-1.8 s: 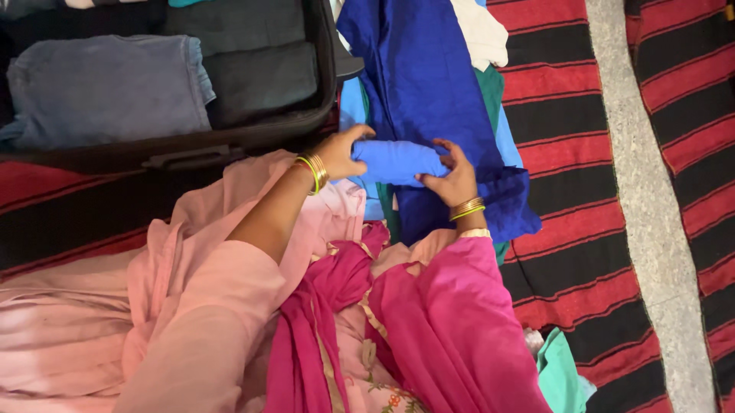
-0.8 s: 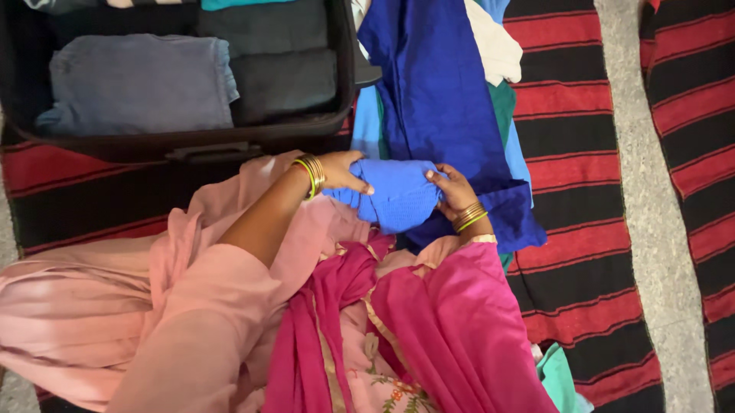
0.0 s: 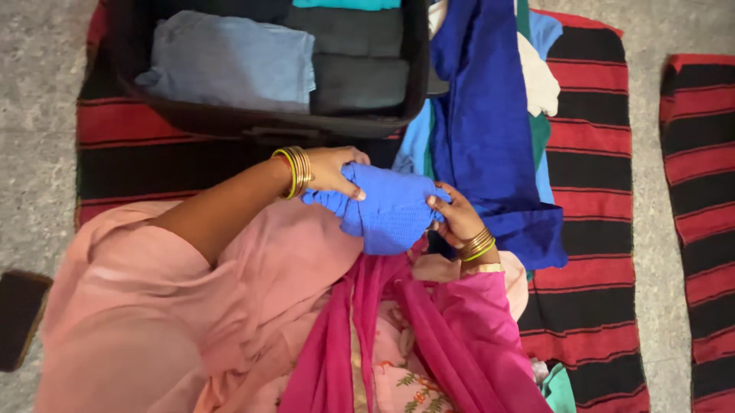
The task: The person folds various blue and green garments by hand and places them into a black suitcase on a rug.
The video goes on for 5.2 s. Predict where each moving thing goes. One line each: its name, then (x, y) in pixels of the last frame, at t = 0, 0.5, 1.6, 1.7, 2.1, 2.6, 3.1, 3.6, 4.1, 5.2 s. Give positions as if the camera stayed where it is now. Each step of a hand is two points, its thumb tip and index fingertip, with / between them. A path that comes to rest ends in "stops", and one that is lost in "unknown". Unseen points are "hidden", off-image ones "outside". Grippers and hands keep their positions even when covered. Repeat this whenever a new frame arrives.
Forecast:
rolled light blue garment: (390, 204) (341, 135) outside outside outside outside outside outside outside (388, 18)
left hand: (363, 202)/(366, 167) (326, 139)/(327, 102) unknown
right hand: (430, 197)/(426, 188) (403, 149)/(406, 129) outside outside (415, 31)/(402, 13) (379, 57)/(386, 7) (365, 68)/(383, 11) (358, 70)/(383, 16) (374, 76)/(390, 20) (545, 224)/(557, 243)

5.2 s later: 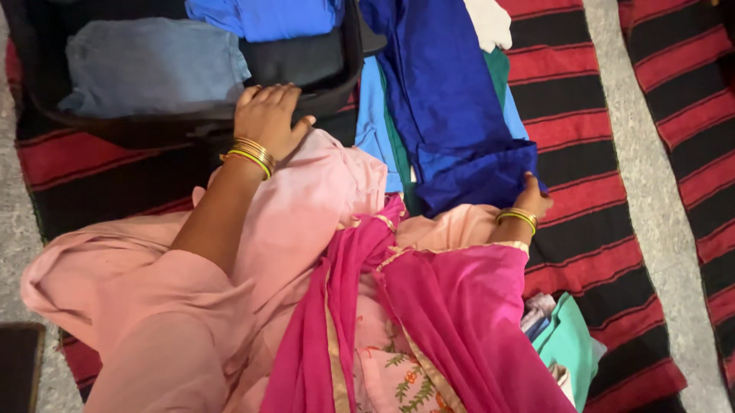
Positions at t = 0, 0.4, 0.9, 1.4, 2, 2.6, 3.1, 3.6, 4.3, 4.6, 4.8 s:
royal blue garment with gold trim: (442, 86) (450, 97) (448, 96) (442, 97) (440, 93) (435, 91) (442, 96) (432, 98) (448, 95) (450, 118) (452, 115)
left hand: (310, 119)/(295, 91) (306, 131)/(297, 93) (347, 142)/(334, 112) (426, 193)/(401, 183) (419, 159)/(411, 150) (429, 165)/(426, 151) (427, 215)/(436, 207) (427, 177)/(428, 161) (436, 175)/(443, 162) (452, 262)/(463, 262) (458, 275)/(463, 274)
right hand: (528, 175)/(544, 190) (496, 174)/(537, 174) (516, 155)/(546, 128) (507, 152)/(527, 146) (529, 147)/(541, 145) (543, 159)/(549, 153) (524, 150)/(535, 155) (543, 154)/(537, 155) (557, 170)/(563, 161) (567, 164)/(570, 161) (572, 163)/(572, 158)

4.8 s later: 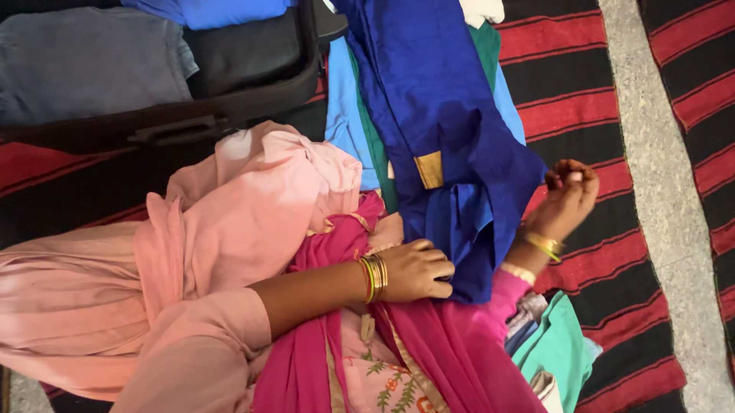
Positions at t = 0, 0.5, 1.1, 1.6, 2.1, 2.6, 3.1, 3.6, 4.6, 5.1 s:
royal blue garment with gold trim: (440, 115) (440, 118) (436, 113) (438, 112) (438, 117) (434, 106) (428, 105) (430, 115) stops
left hand: (436, 294)/(442, 292) (422, 281)/(433, 276) (401, 241)/(409, 228) (411, 265)/(413, 261) (417, 280)/(417, 276) (422, 285)/(423, 281) (417, 276)/(420, 271) (410, 273)/(417, 267) (410, 234)/(419, 221) (431, 185)/(428, 172)
right hand: (571, 172)/(571, 165) (481, 227)/(474, 188) (470, 215)/(476, 179) (546, 174)/(551, 169) (598, 249)/(600, 218) (431, 154)/(434, 139) (471, 128)/(474, 124) (461, 196)/(454, 184) (438, 212)/(440, 201) (521, 199)/(536, 185)

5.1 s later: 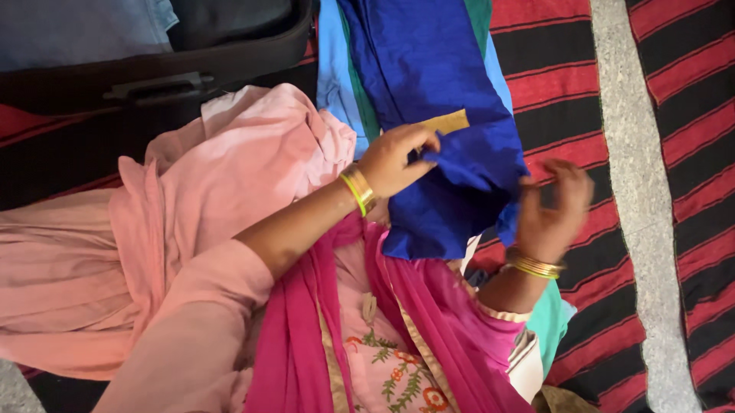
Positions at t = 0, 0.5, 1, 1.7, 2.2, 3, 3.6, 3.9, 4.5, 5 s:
royal blue garment with gold trim: (439, 92) (442, 73) (490, 130) (494, 126) (474, 159) (452, 102) (452, 97) (455, 96) (452, 97) (450, 92)
left hand: (434, 165)/(432, 151) (512, 124)/(514, 93) (519, 79)/(523, 42) (532, 55)/(532, 36) (504, 125)/(513, 108) (428, 274)/(447, 258) (418, 250)/(450, 242) (434, 233)/(445, 217) (433, 238)/(488, 230) (453, 245)/(482, 231)
right hand: (526, 182)/(543, 168) (492, 196)/(571, 171) (576, 202)/(586, 205) (574, 199)/(579, 201) (518, 223)/(534, 219) (562, 240)/(573, 243) (561, 232)/(560, 215) (565, 248)/(569, 218) (565, 222)/(569, 210) (559, 223)/(560, 213)

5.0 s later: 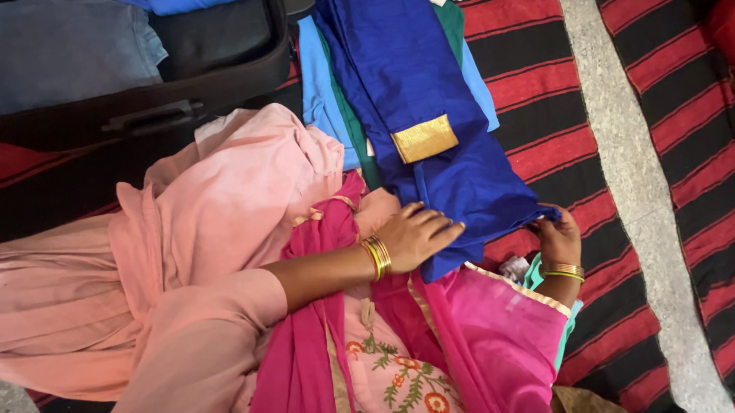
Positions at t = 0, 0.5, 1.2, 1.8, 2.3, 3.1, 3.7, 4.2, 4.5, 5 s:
left hand: (435, 247)/(461, 231) (431, 323)/(455, 329) (436, 273)/(449, 271) (438, 216)/(457, 203) (389, 256)/(435, 238) (436, 161)/(444, 149) (405, 249)/(449, 220) (434, 182)/(453, 161) (428, 231)/(455, 223) (431, 251)/(453, 234)
right hand: (540, 217)/(540, 207) (553, 213)/(556, 203) (561, 202)/(567, 191) (551, 206)/(556, 193) (544, 224)/(545, 209) (553, 195)/(559, 188) (555, 207)/(557, 196) (557, 199)/(562, 190) (571, 210)/(575, 201) (573, 202)/(581, 195)

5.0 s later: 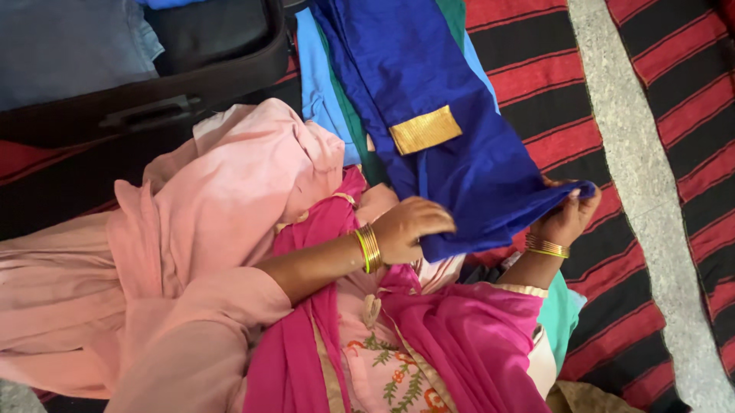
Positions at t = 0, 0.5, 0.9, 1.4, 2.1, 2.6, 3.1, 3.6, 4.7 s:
royal blue garment with gold trim: (418, 92) (419, 90) (414, 88) (413, 86) (411, 84) (411, 84) (412, 82) (408, 81) (404, 79)
left hand: (430, 246)/(452, 228) (430, 197)/(423, 171) (414, 201)/(395, 183) (414, 204)/(401, 173) (419, 227)/(426, 201) (403, 222)/(412, 206) (400, 215)/(410, 197) (409, 199)/(416, 179) (384, 161)/(387, 156)
right hand: (576, 193)/(584, 185) (569, 176)/(574, 178) (507, 170)/(528, 163) (516, 186)/(525, 177) (498, 198)/(509, 180) (524, 190)/(525, 175) (535, 184)/(539, 175) (537, 148)/(545, 137) (495, 118)/(501, 115)

